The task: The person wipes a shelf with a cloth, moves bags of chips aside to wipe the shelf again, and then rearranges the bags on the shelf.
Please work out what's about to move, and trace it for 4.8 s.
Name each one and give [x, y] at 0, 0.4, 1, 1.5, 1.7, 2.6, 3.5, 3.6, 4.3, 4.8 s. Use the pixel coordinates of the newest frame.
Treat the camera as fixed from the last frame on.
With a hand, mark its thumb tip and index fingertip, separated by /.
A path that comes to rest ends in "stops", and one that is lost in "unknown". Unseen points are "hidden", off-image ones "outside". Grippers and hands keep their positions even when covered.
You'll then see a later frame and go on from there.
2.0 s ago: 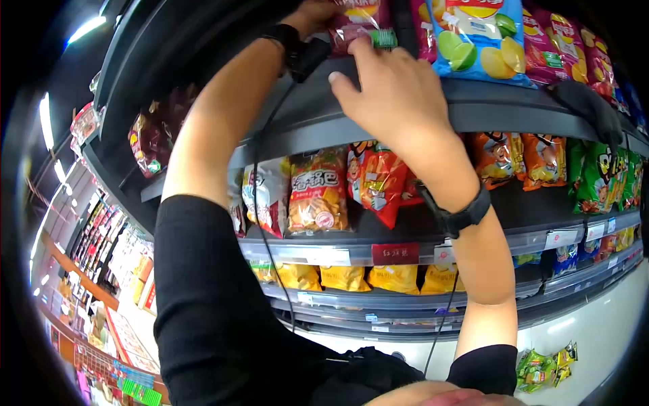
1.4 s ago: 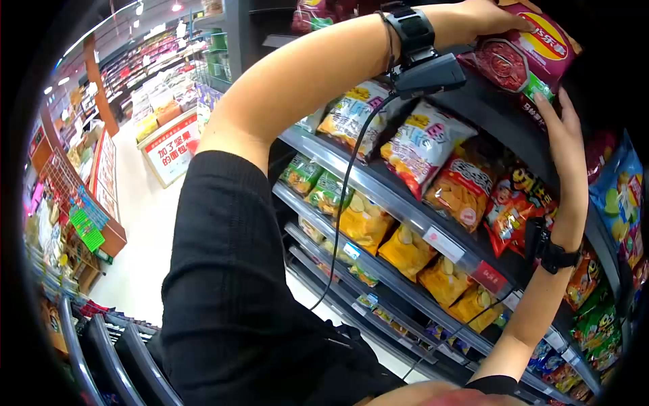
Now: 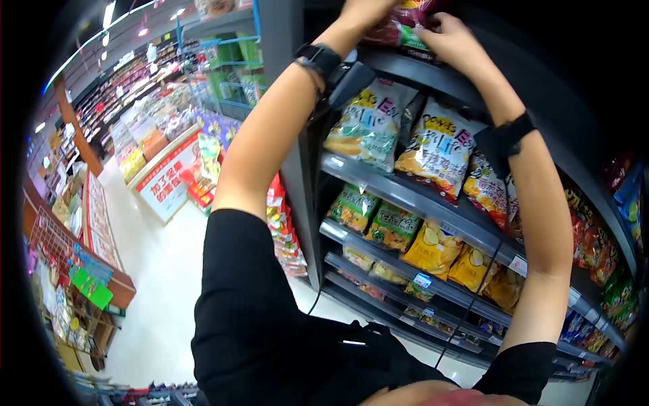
maroon Lay's chip bag: [406, 20] [399, 4] [390, 4] stops
blue lime Lay's chip bag: [631, 201] [631, 201] [631, 201] [631, 201] [631, 201] [631, 201] [640, 198] [643, 200] hidden [601, 112]
left hand: outside outside outside [441, 184]/[433, 177] [412, 311]/[407, 302] [349, 367]/[344, 365] [614, 292]/[625, 289] unknown
right hand: [416, 30]/[431, 16] [404, 29]/[437, 26] [393, 27]/[422, 29] [467, 107]/[484, 119] [467, 209]/[485, 224] [573, 359]/[579, 368] unknown

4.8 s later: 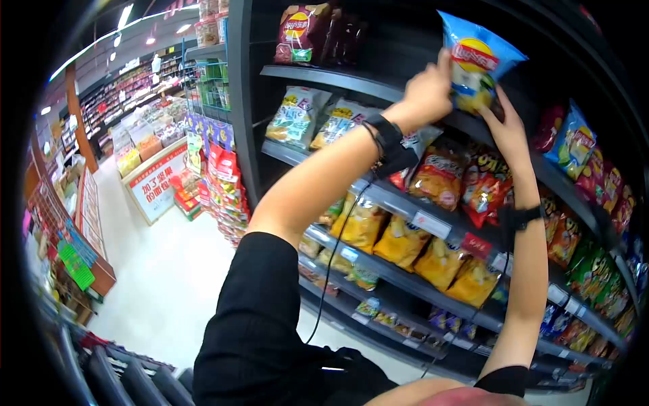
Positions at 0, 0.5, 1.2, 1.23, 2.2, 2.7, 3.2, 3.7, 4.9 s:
blue lime Lay's chip bag: [475, 63] [380, 46] [388, 64] [389, 64] [393, 51] [392, 55] [392, 44] [391, 52] [399, 47]
left hand: [446, 96]/[446, 52] [359, 65]/[350, 31] [405, 58]/[397, 44] [406, 57]/[400, 43] [393, 57]/[384, 33] [401, 45]/[399, 32] [394, 37]/[393, 26] [388, 44]/[383, 32] [460, 50]/[461, 37]
right hand: [483, 107]/[496, 86] [418, 94]/[430, 77] [418, 94]/[434, 84] [418, 94]/[434, 84] [420, 94]/[438, 75] [421, 93]/[439, 76] [419, 93]/[437, 77] [419, 94]/[437, 78] [427, 95]/[441, 81]

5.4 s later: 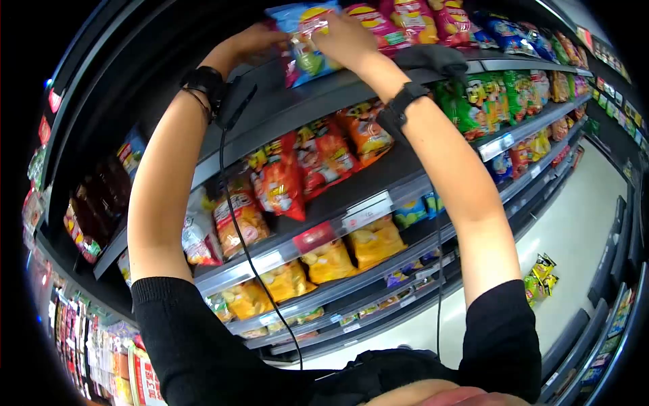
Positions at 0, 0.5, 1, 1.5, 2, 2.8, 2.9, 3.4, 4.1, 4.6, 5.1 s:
blue lime Lay's chip bag: [307, 41] [306, 34] [240, 55] [181, 108] [135, 153] [125, 161] [122, 166] [121, 178] [117, 186] [115, 180] [119, 180]
left hand: [294, 38]/[279, 38] [308, 35]/[296, 39] [226, 58]/[198, 50] [166, 126]/[145, 117] [131, 162]/[103, 153] [128, 154]/[123, 127] [130, 158]/[127, 130] [131, 186]/[124, 149] [119, 185]/[111, 156] [131, 190]/[133, 189] [127, 189]/[129, 184]
right hand: [310, 37]/[320, 20] [328, 54]/[332, 27] [320, 48]/[321, 22] [237, 99]/[238, 72] [147, 193]/[152, 161] [123, 202]/[136, 183] [124, 206]/[135, 186] [126, 208]/[128, 194] [129, 207]/[132, 193] stops

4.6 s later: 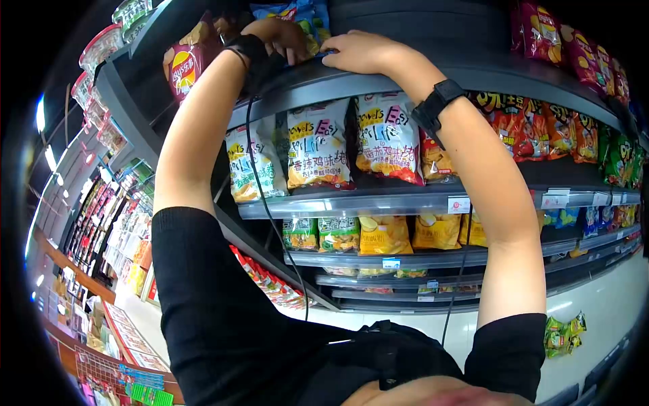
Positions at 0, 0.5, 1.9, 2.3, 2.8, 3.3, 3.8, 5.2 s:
magenta Lay's chip bag: [542, 33] [542, 33] [542, 33] [542, 31] [547, 34] [552, 37] [567, 25] [266, 26]
left hand: [303, 52]/[300, 53] [285, 53]/[288, 49] outside [540, 32]/[534, 31] unknown
right hand: [323, 59]/[324, 47] [322, 60]/[325, 51] [511, 19]/[504, 16] [580, 77]/[574, 66] unknown

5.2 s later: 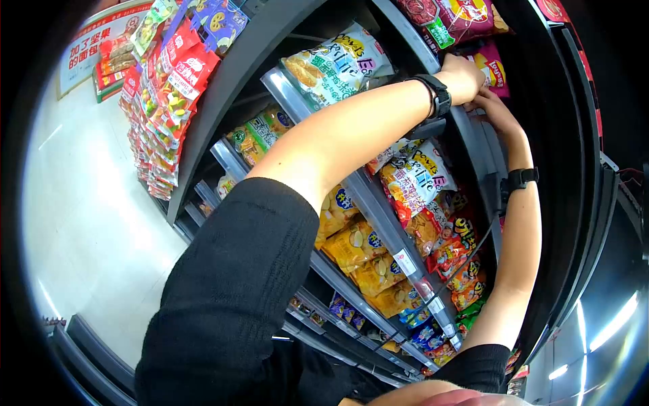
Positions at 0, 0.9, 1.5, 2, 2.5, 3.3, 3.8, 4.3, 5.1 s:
magenta Lay's chip bag: [487, 69] [485, 65] [486, 65] [469, 86] [473, 75] [473, 75] [473, 75] [473, 75] hidden
pink Lay's chip bag with green label: [516, 269] [516, 269] [516, 269] [516, 269] [516, 269] [516, 269] [523, 264] [531, 229] [487, 80]
left hand: [467, 91]/[466, 84] [467, 87]/[466, 81] [477, 95]/[468, 79] [461, 84]/[455, 73] [520, 194]/[520, 184] [517, 276]/[512, 268] [525, 261]/[525, 257] [531, 236]/[542, 216] [477, 80]/[489, 57]
right hand: [469, 94]/[464, 92] [463, 65]/[454, 61] [483, 78]/[471, 75] [521, 242]/[523, 235] [514, 285]/[517, 284] [511, 290]/[518, 292] [514, 288]/[523, 290] [517, 257]/[527, 252] [486, 101]/[484, 100]

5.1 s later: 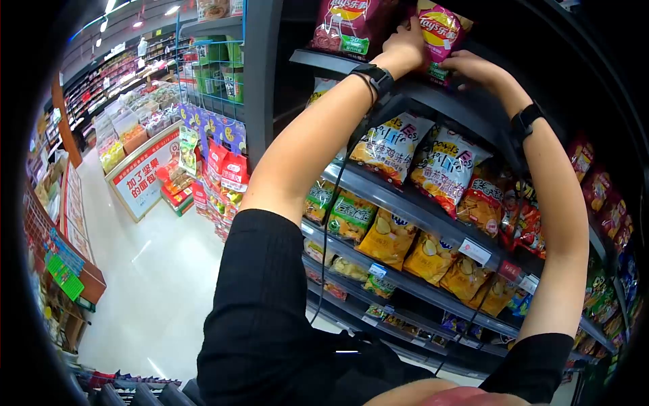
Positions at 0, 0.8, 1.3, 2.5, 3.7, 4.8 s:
pink Lay's chip bag with green label: [439, 39] [432, 45] [437, 37] [425, 39] [425, 39] hidden
magenta Lay's chip bag: hidden hidden hidden [582, 157] [569, 98] [445, 42]
left hand: [422, 48]/[413, 21] [426, 48]/[429, 27] [465, 58]/[468, 36] [579, 163]/[574, 157] [581, 122]/[569, 82] [424, 50]/[416, 22]
right hand: [436, 60]/[444, 59] [427, 69]/[436, 61] [535, 123]/[533, 124] [605, 222]/[605, 217] [582, 157]/[586, 145] [427, 95]/[444, 63]

